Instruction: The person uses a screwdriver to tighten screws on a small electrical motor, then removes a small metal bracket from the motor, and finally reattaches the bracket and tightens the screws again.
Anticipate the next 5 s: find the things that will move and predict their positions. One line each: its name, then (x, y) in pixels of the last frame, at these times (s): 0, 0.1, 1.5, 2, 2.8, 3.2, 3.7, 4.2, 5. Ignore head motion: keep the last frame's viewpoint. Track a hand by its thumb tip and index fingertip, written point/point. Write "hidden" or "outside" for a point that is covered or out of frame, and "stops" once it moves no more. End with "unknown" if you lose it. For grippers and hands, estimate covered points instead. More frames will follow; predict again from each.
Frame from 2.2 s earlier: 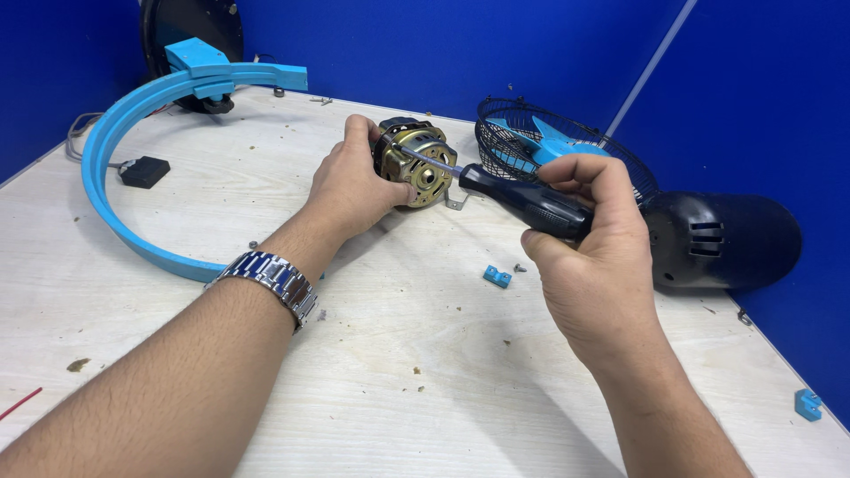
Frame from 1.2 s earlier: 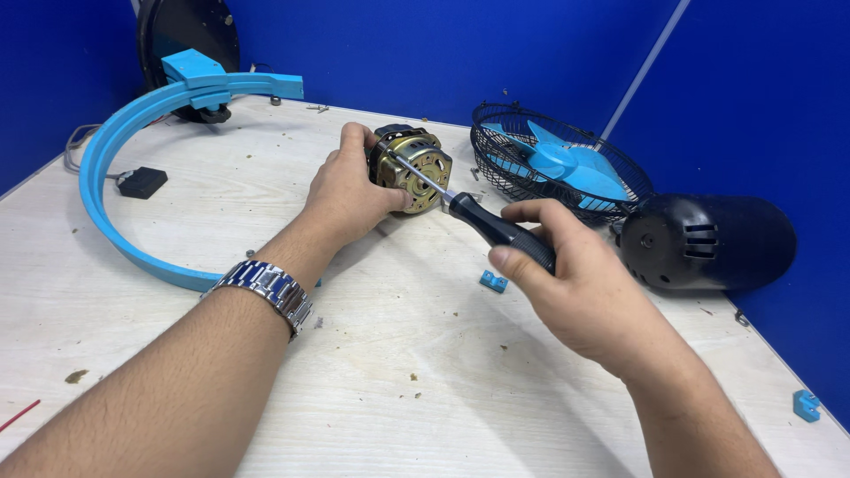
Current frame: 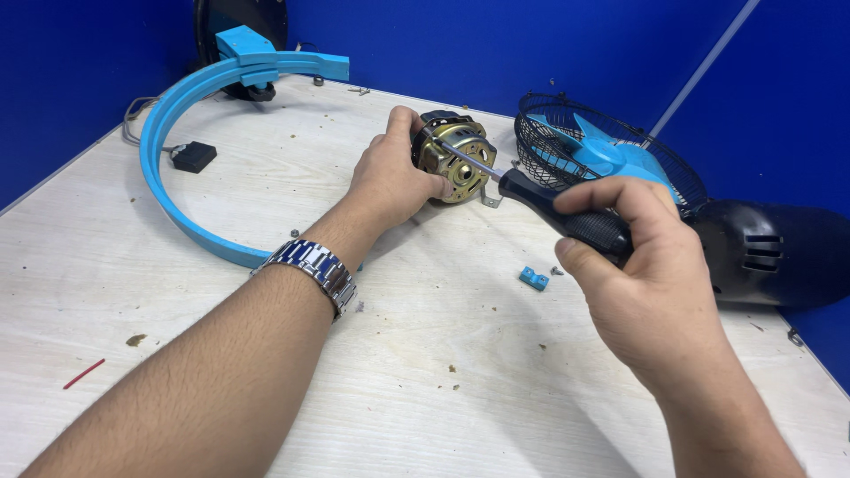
black-handled screwdriver: (534, 195) (532, 190) (539, 194) (539, 192) (532, 200) (531, 195) (523, 202) (528, 199) (524, 209)
right hand: (566, 243)/(568, 208) (572, 244)/(562, 214) (604, 202)/(602, 183) (591, 218)/(581, 197) (583, 215)/(596, 186) (558, 243)/(564, 219) (604, 203)/(564, 225) (567, 225)/(566, 206) (549, 253)/(552, 213)

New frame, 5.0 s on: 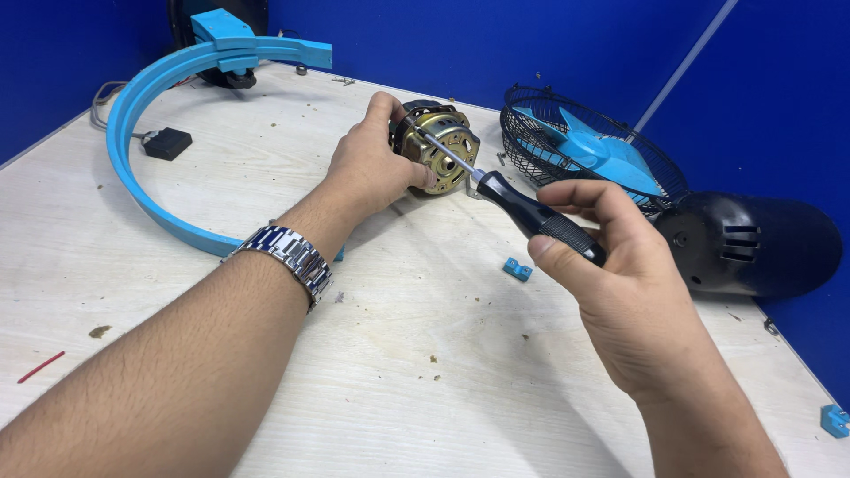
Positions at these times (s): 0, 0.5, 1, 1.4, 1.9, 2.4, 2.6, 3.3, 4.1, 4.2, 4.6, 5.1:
black-handled screwdriver: (507, 198) (505, 203) (499, 192) (490, 203) (486, 205) (497, 195) (492, 198) (509, 186) (498, 202) (504, 190) (500, 196) (500, 196)
right hand: (531, 242)/(535, 202) (520, 259)/(548, 232) (517, 252)/(515, 186) (509, 241)/(518, 215) (496, 263)/(518, 237) (512, 264)/(542, 233) (498, 257)/(526, 245) (534, 229)/(521, 203) (515, 259)/(506, 222) (527, 249)/(536, 192) (512, 254)/(535, 223) (514, 259)/(532, 204)

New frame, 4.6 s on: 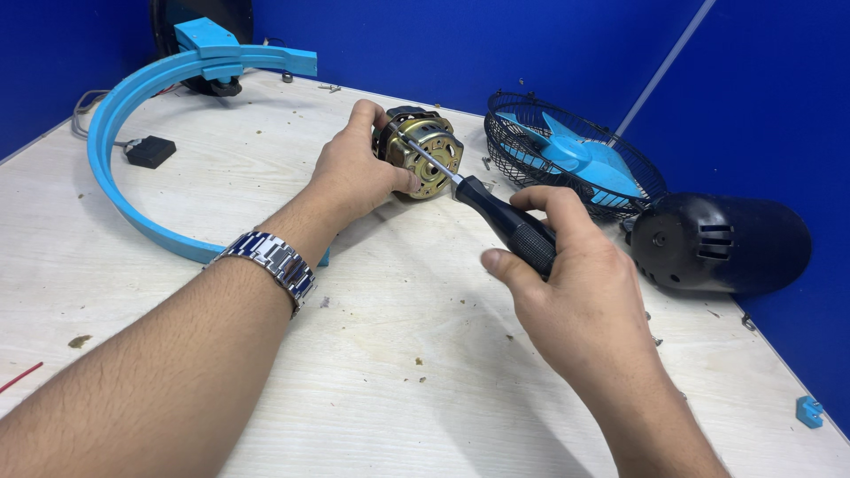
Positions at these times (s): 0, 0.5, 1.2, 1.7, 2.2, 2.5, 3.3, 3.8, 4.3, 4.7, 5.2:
black-handled screwdriver: (481, 200) (479, 201) (484, 196) (470, 202) (488, 214) (523, 207) (521, 166) (511, 179) (518, 186) (515, 186) (510, 194)
left hand: (418, 185)/(391, 125) (418, 184)/(391, 124) (416, 187)/(389, 128) (416, 189)/(386, 122) (422, 188)/(386, 122) (423, 160)/(383, 123) (376, 119)/(383, 136) (373, 136)/(376, 143) (366, 144)/(371, 135) (390, 113)/(389, 127) (398, 128)/(377, 126)
right hand: (494, 257)/(516, 227) (496, 263)/(512, 208) (502, 253)/(510, 204) (490, 250)/(505, 239) (514, 256)/(522, 218) (543, 250)/(543, 227) (561, 228)/(532, 208) (558, 237)/(528, 225) (561, 240)/(532, 229) (553, 239)/(523, 229) (546, 241)/(517, 232)

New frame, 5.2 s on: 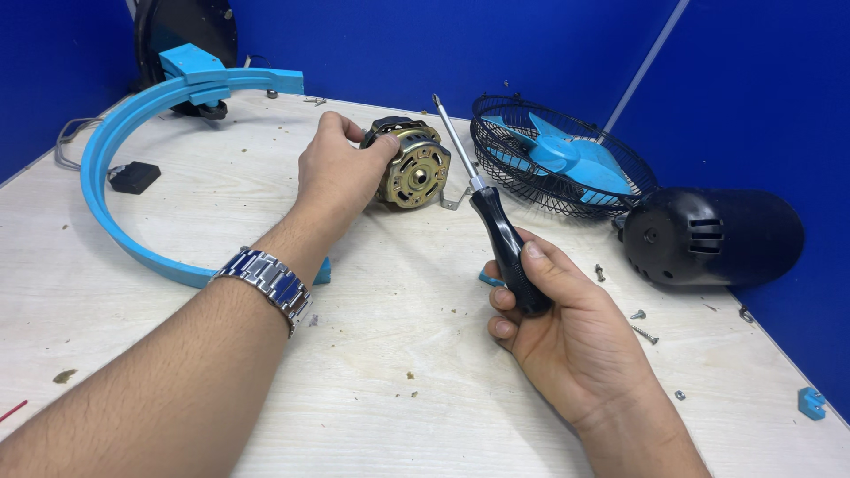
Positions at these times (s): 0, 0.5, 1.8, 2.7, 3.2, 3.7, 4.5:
black-handled screwdriver: (487, 206) (500, 246) (459, 291) stops
brass-colored electric motor: (408, 163) (413, 161) (422, 145) stops
long metal bolt: hidden hidden (431, 258) (437, 207) (440, 178) (441, 174) (444, 181)
left hand: (384, 140)/(364, 139) (390, 145)/(373, 156) (477, 181)/(464, 200) (344, 201)/(348, 191) (406, 188)/(400, 181) (427, 173)/(425, 165) (435, 181)/(435, 173)
right hand: (534, 246)/(507, 238) (533, 275)/(527, 255) (490, 228)/(490, 223) (421, 236)/(414, 237) (451, 175)/(442, 177) (460, 166)/(445, 167) (457, 174)/(446, 174)

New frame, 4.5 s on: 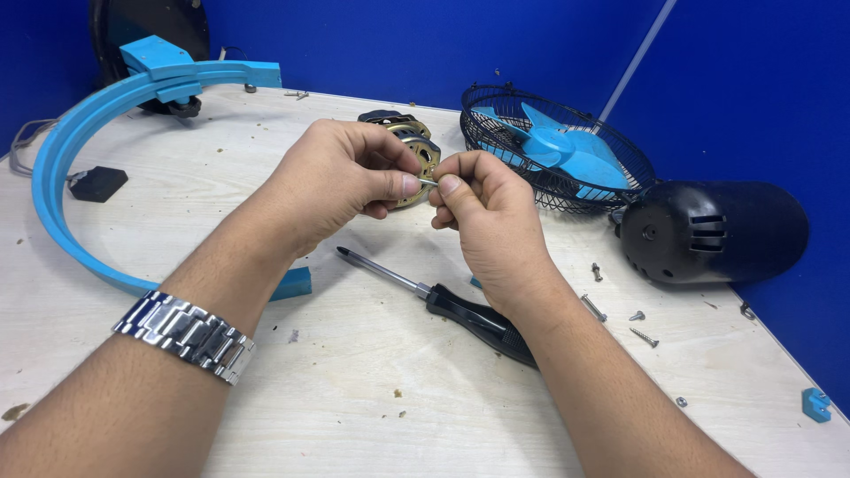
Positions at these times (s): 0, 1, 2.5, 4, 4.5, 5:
blue curved fan stand with black base: (53, 157) (53, 157) (53, 157) (53, 157) (53, 157) (70, 127)
long metal bolt: (429, 183) (441, 187) (439, 188) (443, 192) (436, 185) (458, 161)
left hand: (418, 184)/(419, 174) (433, 183)/(432, 184) (432, 185)/(430, 188) (434, 185)/(434, 189) (433, 183)/(433, 182) (101, 118)/(18, 76)
right hand: (442, 176)/(431, 175) (447, 166)/(440, 193) (447, 159)/(439, 210) (441, 163)/(438, 201) (442, 172)/(438, 203) (468, 159)/(460, 195)

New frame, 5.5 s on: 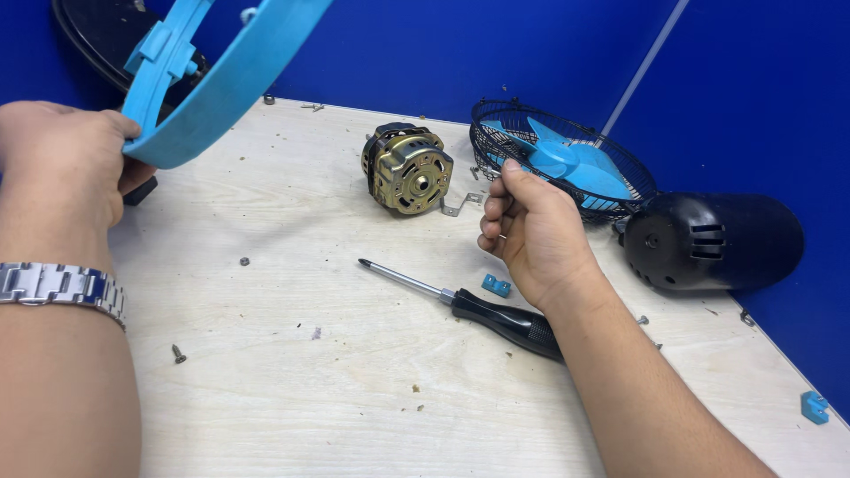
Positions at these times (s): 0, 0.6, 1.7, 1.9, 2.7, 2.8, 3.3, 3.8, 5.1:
long metal bolt: (524, 163) (573, 154) (469, 188) (461, 182) (458, 184) (458, 186) (581, 272) hidden (598, 293)
left hand: (121, 118)/(109, 126) (134, 150)/(129, 144) (455, 181)/(456, 175) (453, 178)/(451, 170) (451, 190)/(452, 170) (453, 194)/(455, 172) (385, 165)/(387, 146) (365, 184)/(359, 142) (385, 113)/(412, 160)
right hand: (511, 162)/(499, 188) (583, 155)/(561, 168) (473, 162)/(458, 197) (476, 175)/(466, 197) (461, 178)/(454, 209) (459, 176)/(454, 209) (574, 260)/(579, 266) (409, 188)/(457, 134) (421, 162)/(429, 181)

